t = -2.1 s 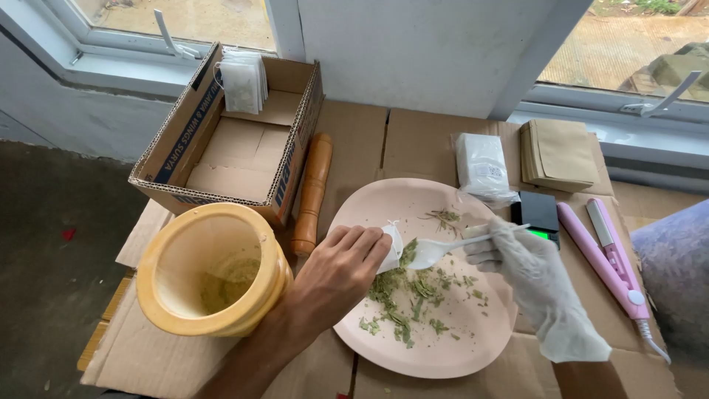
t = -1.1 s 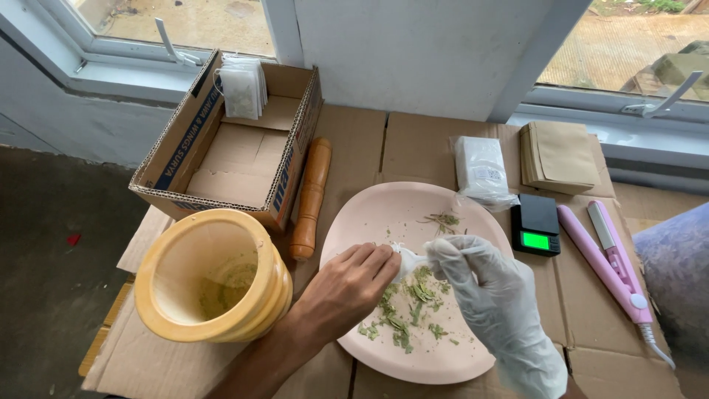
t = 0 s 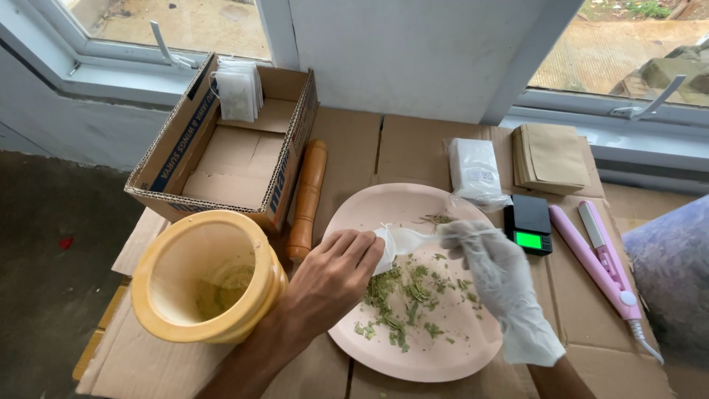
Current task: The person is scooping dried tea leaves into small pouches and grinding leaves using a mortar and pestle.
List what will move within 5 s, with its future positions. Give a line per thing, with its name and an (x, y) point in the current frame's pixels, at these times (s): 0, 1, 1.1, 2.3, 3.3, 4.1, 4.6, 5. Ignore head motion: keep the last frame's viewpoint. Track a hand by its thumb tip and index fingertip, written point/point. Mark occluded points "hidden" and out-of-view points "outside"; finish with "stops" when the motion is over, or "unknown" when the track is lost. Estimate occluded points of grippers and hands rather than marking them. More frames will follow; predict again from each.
white plastic spoon: (427, 238) (414, 271) (407, 276) (450, 245) (421, 265) (460, 249) (421, 269) (437, 264)
white drawstring tea pouch: (384, 249) (385, 250) (386, 251) (386, 255) (398, 265) (384, 253) (398, 264) (398, 264)
left hand: (369, 258)/(381, 242) (370, 257)/(381, 244) (369, 256)/(381, 243) (370, 261)/(382, 249) (381, 266)/(393, 261) (375, 258)/(380, 247) (388, 275)/(397, 260) (384, 272)/(397, 260)
right hand: (457, 233)/(442, 230) (448, 255)/(434, 258) (434, 261)/(418, 268) (498, 221)/(469, 232) (442, 260)/(426, 256) (517, 228)/(485, 236) (439, 276)/(430, 266) (466, 265)/(450, 253)

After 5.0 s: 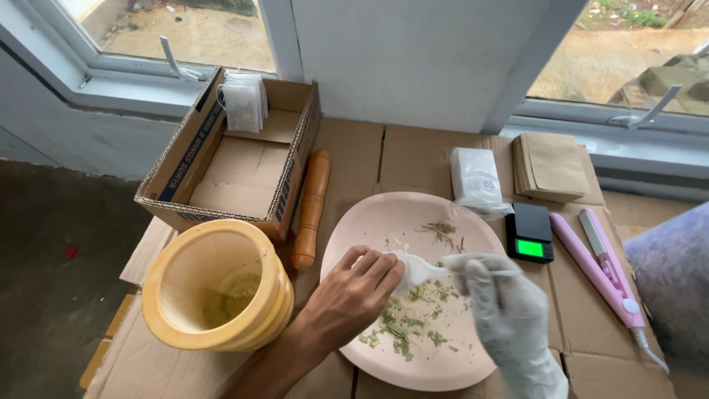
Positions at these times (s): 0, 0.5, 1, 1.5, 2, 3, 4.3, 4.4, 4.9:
white plastic spoon: (441, 272) (452, 273) (403, 277) (412, 272) (425, 292) (430, 259) (444, 258) (435, 264) (452, 261)
white drawstring tea pouch: (402, 272) (399, 272) (381, 247) (377, 245) (375, 243) (381, 250) (398, 264) (402, 270) (396, 261)
crushed dried tea leaves: (405, 318) (405, 318) (399, 312) (397, 309) (400, 293) (398, 303) (402, 311) (400, 321) (400, 321)
left hand: (388, 280)/(401, 268) (385, 277)/(399, 266) (367, 251)/(376, 241) (363, 252)/(371, 236) (362, 252)/(370, 234) (375, 248)/(374, 249) (386, 276)/(397, 263) (388, 277)/(401, 265) (386, 276)/(395, 255)
right hand: (470, 272)/(454, 261) (487, 275)/(471, 273) (430, 265)/(415, 268) (446, 260)/(430, 263) (454, 269)/(439, 277) (468, 242)/(453, 244) (492, 239)/(468, 248) (470, 255)/(456, 258) (504, 235)/(480, 254)

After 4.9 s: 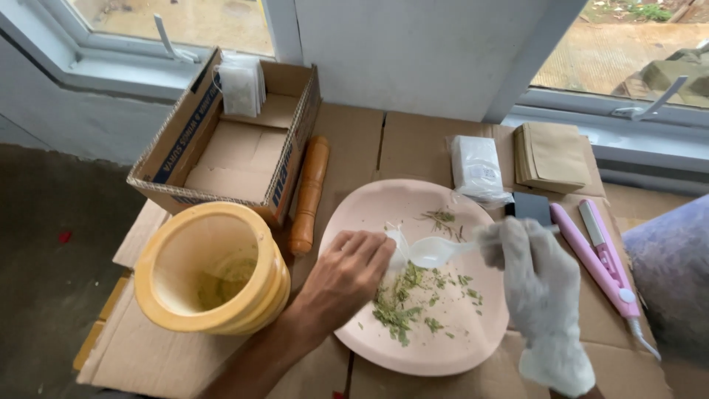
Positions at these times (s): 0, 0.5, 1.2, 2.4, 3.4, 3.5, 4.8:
white plastic spoon: (454, 248) (456, 292) (456, 292) (456, 292) (456, 292) (456, 292) (439, 244)
white drawstring tea pouch: (395, 249) (394, 248) (411, 250) (410, 258) (407, 257) (407, 255) (387, 242)
left hand: (385, 265)/(395, 244) (390, 250)/(389, 244) (395, 249)/(397, 249) (410, 263)/(412, 231) (399, 258)/(404, 255) (397, 256)/(403, 254) (383, 242)/(387, 233)
right hand: (506, 225)/(481, 244) (504, 261)/(503, 295) (422, 268)/(419, 262) (414, 269)/(433, 290) (416, 280)/(422, 264) (438, 279)/(450, 265) (486, 239)/(476, 228)

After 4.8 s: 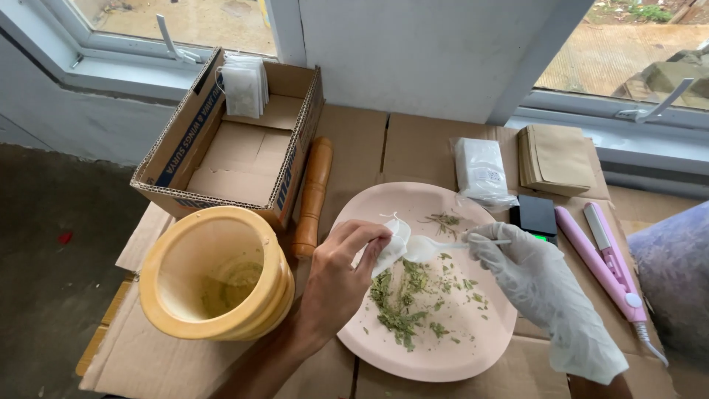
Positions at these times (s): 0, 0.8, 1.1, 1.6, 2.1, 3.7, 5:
white plastic spoon: (443, 246) (457, 288) (432, 309) (411, 312) (412, 287) (452, 243) (440, 247)
white drawstring tea pouch: (391, 244) (385, 253) (385, 255) (383, 254) (386, 260) (371, 237) (374, 239)
left hand: (386, 244)/(391, 234) (376, 251)/(381, 245) (377, 253)/(382, 250) (375, 251)/(380, 247) (377, 253)/(383, 252) (362, 236)/(363, 228) (365, 238)/(366, 231)
right hand: (489, 240)/(479, 229) (496, 246)/(495, 263) (465, 263)/(457, 273) (442, 276)/(428, 288) (452, 254)/(441, 269) (495, 250)/(470, 239) (509, 244)/(480, 238)

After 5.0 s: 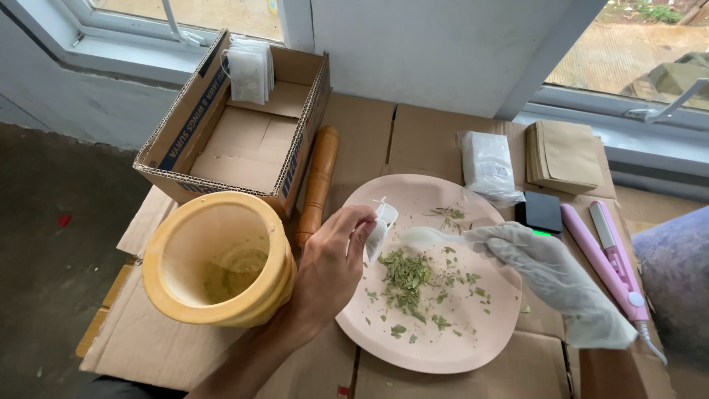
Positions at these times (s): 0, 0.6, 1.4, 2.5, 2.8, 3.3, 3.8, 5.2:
white plastic spoon: (445, 238) (439, 272) (456, 247) (439, 244) (439, 250) (442, 249) (430, 255) (454, 248)
white drawstring tea pouch: (380, 228) (384, 234) (395, 234) (399, 246) (401, 250) (405, 251) (409, 253) (402, 252)
crushed dried tea leaves: (407, 279) (402, 279) (405, 271) (407, 289) stops
left hand: (370, 227)/(372, 220) (374, 234)/(380, 229) (383, 235)/(389, 231) (388, 251)/(396, 244) (388, 256)/(400, 246) (400, 255)/(402, 244) (402, 254)/(402, 249) (390, 258)/(397, 247)
right hand: (514, 237)/(485, 231) (479, 242)/(470, 254) (504, 225)/(482, 236) (482, 247)/(471, 238) (462, 252)/(455, 249) (464, 251)/(467, 250) (450, 259)/(449, 252) (522, 245)/(498, 245)

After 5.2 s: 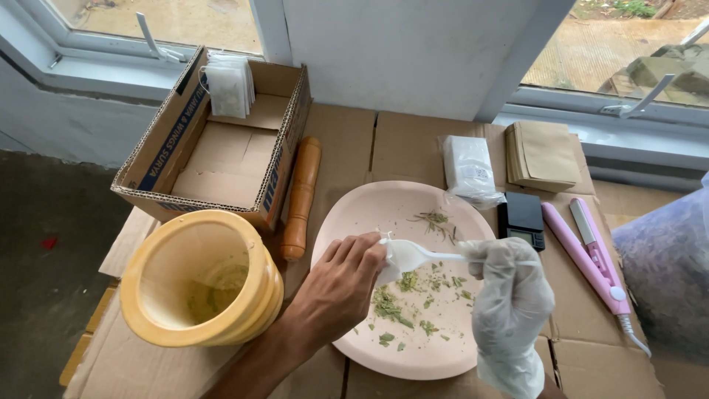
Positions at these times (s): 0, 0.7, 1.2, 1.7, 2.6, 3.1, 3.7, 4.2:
white plastic spoon: (436, 256) (416, 250) (433, 244) (436, 292) (426, 270) (423, 280) (421, 266) (430, 250)
white drawstring tea pouch: (388, 262) (374, 247) (376, 250) (376, 248) (374, 248) (368, 244) (368, 242) (386, 262)
crushed dried tea leaves: (395, 304) (392, 291) (392, 291) (392, 290) (394, 302) (386, 298) (378, 301) (399, 304)
left hand: (376, 268)/(383, 257) (363, 252)/(368, 247) (366, 252)/(367, 244) (365, 253)/(367, 244) (365, 246)/(364, 249) (362, 240)/(361, 244) (361, 241)/(359, 241) (380, 265)/(381, 260)
right hand: (501, 251)/(479, 251) (459, 242)/(441, 239) (476, 236)/(459, 234) (465, 252)/(454, 265) (468, 243)/(456, 250) (452, 249)/(444, 263) (461, 239)/(447, 249) (473, 244)/(458, 245)

